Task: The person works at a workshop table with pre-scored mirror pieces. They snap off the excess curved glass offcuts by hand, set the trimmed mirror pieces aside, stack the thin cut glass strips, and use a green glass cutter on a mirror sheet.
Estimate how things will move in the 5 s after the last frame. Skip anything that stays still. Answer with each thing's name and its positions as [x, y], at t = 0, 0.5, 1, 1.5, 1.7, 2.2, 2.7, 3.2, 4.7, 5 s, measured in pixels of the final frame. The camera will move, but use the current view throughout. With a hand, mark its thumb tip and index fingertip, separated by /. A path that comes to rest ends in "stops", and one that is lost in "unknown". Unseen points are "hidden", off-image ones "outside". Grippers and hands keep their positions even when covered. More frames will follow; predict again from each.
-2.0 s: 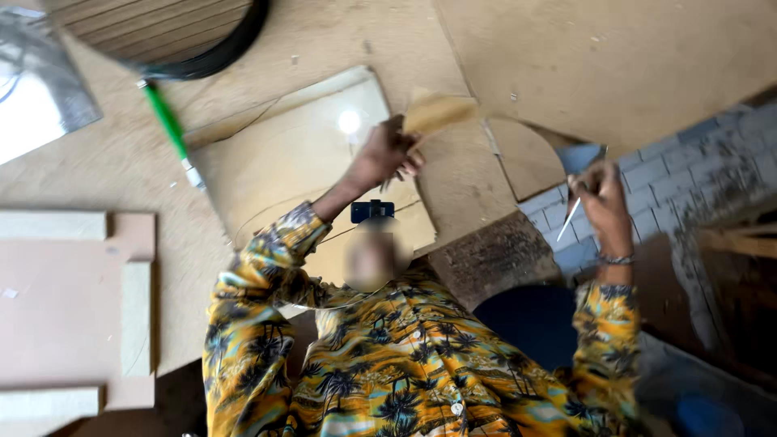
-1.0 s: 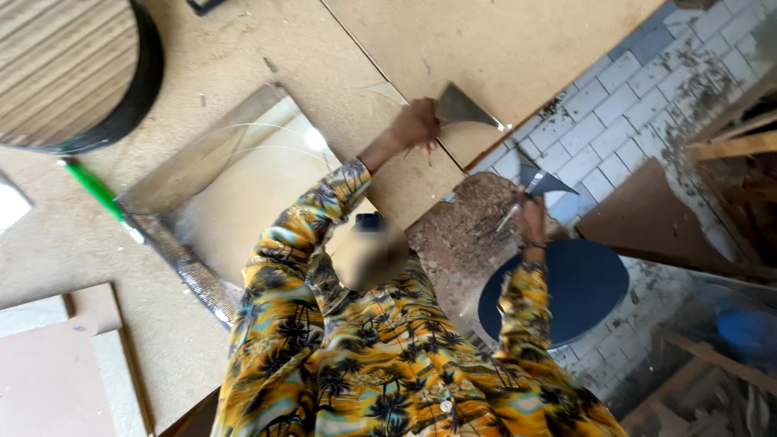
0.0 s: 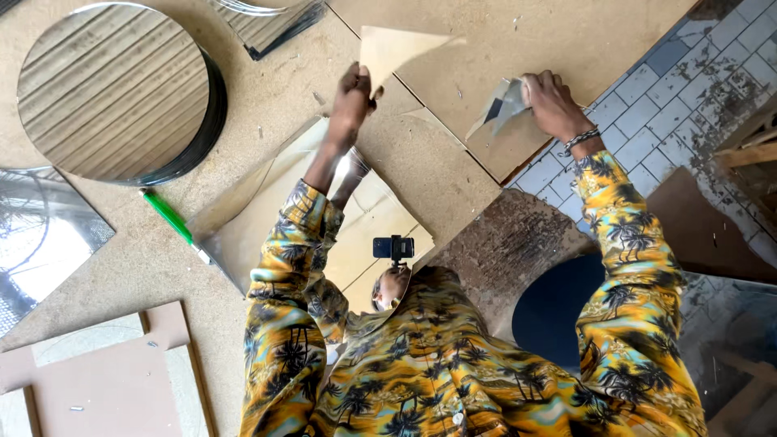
curved triangular mirror offcut: [391, 49] [474, 58] [481, 96] [481, 101] [486, 103] [486, 103] [502, 132] [502, 134] [513, 108] [509, 111]
curved triangular mirror offcut: [505, 102] [498, 98] [488, 94] [486, 100] [489, 104] [491, 102] [505, 134] [505, 136] [515, 108] [510, 111]
thin glass sliver: [523, 135] [512, 81] hidden hidden hidden hidden hidden hidden hidden hidden
left hand: [366, 63]/[383, 72] [465, 77]/[451, 81] [470, 126]/[449, 96] [455, 132]/[450, 103] [457, 134]/[455, 102] [462, 135]/[451, 105] [469, 149]/[479, 122] [497, 174]/[517, 160] [528, 109]/[512, 96] [524, 104]/[515, 89]
right hand: [532, 97]/[523, 79] [510, 126]/[526, 67] [513, 118]/[524, 90] [510, 118]/[518, 105] [512, 121]/[520, 108] [508, 125]/[519, 115] [515, 175]/[527, 154] [529, 175]/[532, 158] [518, 156]/[520, 159] [518, 153]/[508, 146]

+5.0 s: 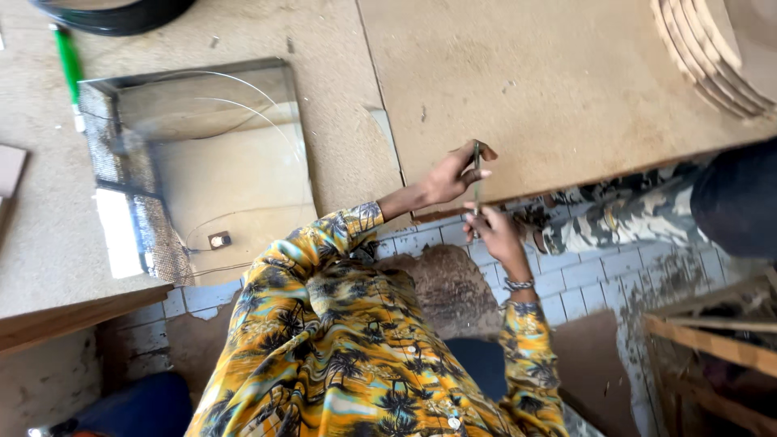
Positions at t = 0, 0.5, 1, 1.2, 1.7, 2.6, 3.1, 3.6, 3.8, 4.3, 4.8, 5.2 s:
curved triangular mirror offcut: [477, 170] outside outside outside outside outside outside outside outside outside hidden hidden
curved triangular mirror offcut: [478, 171] outside outside outside outside outside outside outside outside outside hidden hidden
left hand: [490, 170]/[490, 152] outside outside outside outside unknown
right hand: [469, 213]/[465, 203] [459, 20]/[459, 22] outside outside outside outside outside outside outside outside outside [368, 175]/[359, 152]

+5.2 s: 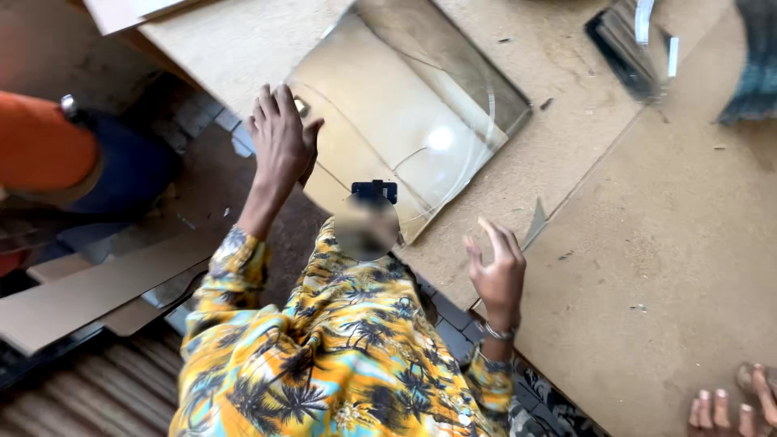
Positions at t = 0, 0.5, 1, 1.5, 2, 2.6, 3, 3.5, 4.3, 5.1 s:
round mirror: [388, 140] [387, 121] [394, 106] outside outside outside outside outside hidden hidden
scored mirror trimmed to a disc: hidden hidden hidden [399, 124] [399, 124] [399, 124] [399, 124] [399, 124] [403, 137] [377, 158]
left hand: [331, 123]/[296, 87] [323, 66]/[303, 53] [342, 17]/[343, 7] outside outside outside outside outside [350, 181]/[382, 169] [303, 164]/[326, 181]
right hand: [470, 240]/[485, 220] [399, 215]/[427, 184] [404, 199]/[446, 186] [451, 217]/[473, 223] [436, 201]/[466, 200] [442, 208]/[481, 210] [453, 212]/[486, 214] [458, 205]/[490, 210] [403, 254]/[401, 246] [385, 234]/[370, 230]

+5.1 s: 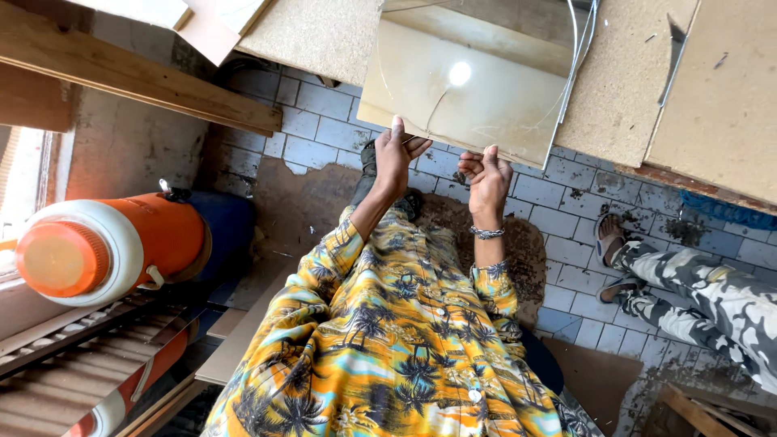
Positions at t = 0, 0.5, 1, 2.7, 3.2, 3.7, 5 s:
scored mirror trimmed to a disc: [471, 67] [476, 16] stops
curved triangular mirror offcut: hidden [354, 86] outside outside hidden hidden hidden
curved triangular mirror offcut: hidden [544, 146] [529, 126] outside hidden hidden hidden
left hand: [394, 118]/[417, 127] [371, 101]/[392, 98] [388, 31]/[400, 27] outside outside outside outside
right hand: [496, 147]/[478, 153] [503, 157]/[482, 159] [573, 125]/[562, 116] outside unknown

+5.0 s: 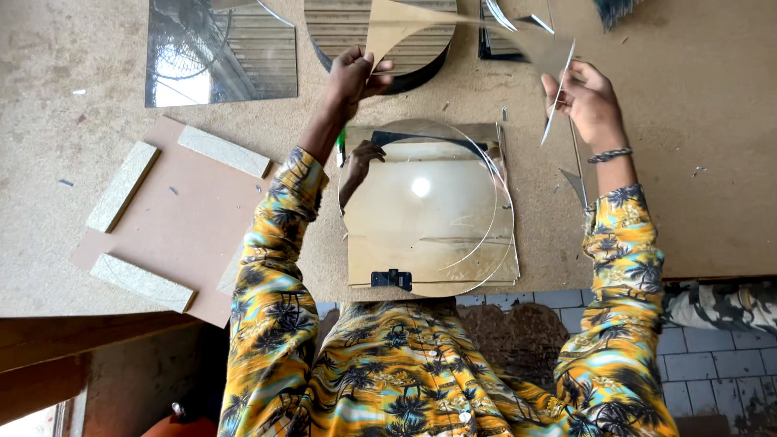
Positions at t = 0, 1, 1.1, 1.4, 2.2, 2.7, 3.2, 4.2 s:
scored mirror trimmed to a disc: [419, 200] [419, 200] [419, 200] [419, 200] [419, 200] [420, 199] [412, 181] [368, 76]
arch-shaped mirror offcut: [467, 24] [483, 15] [486, 10] outside [486, 16] hidden hidden hidden
round mirror: hidden hidden hidden hidden hidden hidden [454, 285] [429, 219]
left hand: [370, 49]/[379, 53] [527, 28]/[507, 35] [534, 54]/[542, 57] outside outside [366, 202]/[337, 164] [350, 154]/[341, 164] [299, 40]/[303, 46]
right hand: [566, 74]/[560, 68] [521, 239]/[527, 234] [521, 239]/[527, 233] [518, 240]/[524, 234] [522, 236]/[527, 235] [479, 245]/[513, 225] [499, 252]/[520, 240] [504, 233]/[517, 227]

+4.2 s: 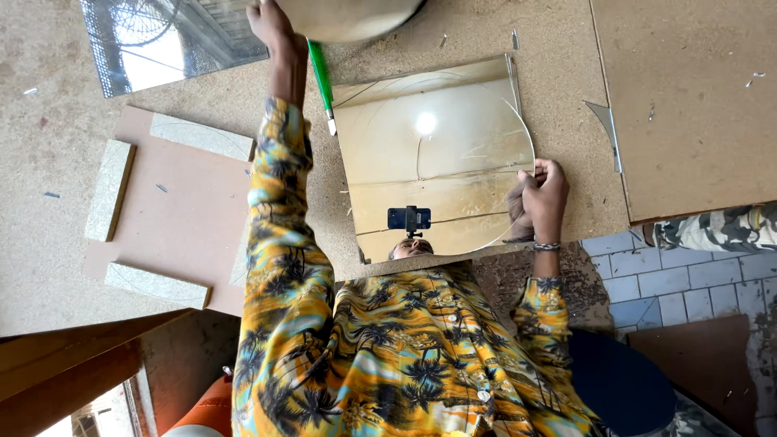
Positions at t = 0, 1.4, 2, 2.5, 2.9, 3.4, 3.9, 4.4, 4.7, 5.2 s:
scored mirror trimmed to a disc: [346, 10] outside hidden hidden hidden hidden hidden hidden hidden hidden
round mirror: [437, 168] [463, 150] outside outside outside outside hidden hidden hidden hidden
square scored mirror sheet: hidden [415, 157] [415, 157] [415, 157] [415, 157] [415, 157] [435, 176] [440, 222] [417, 224] [432, 195]
left hand: outside [369, 161]/[363, 148] outside outside outside [379, 100]/[342, 37] [443, 229]/[453, 204] [453, 311]/[455, 302] [384, 280]/[401, 267] [386, 252]/[401, 250]
right hand: [521, 173]/[534, 165] [558, 143]/[560, 155] outside outside outside [573, 160]/[562, 148] [537, 250]/[503, 249] [503, 243]/[482, 237] [473, 249]/[463, 253] [477, 237]/[467, 246]

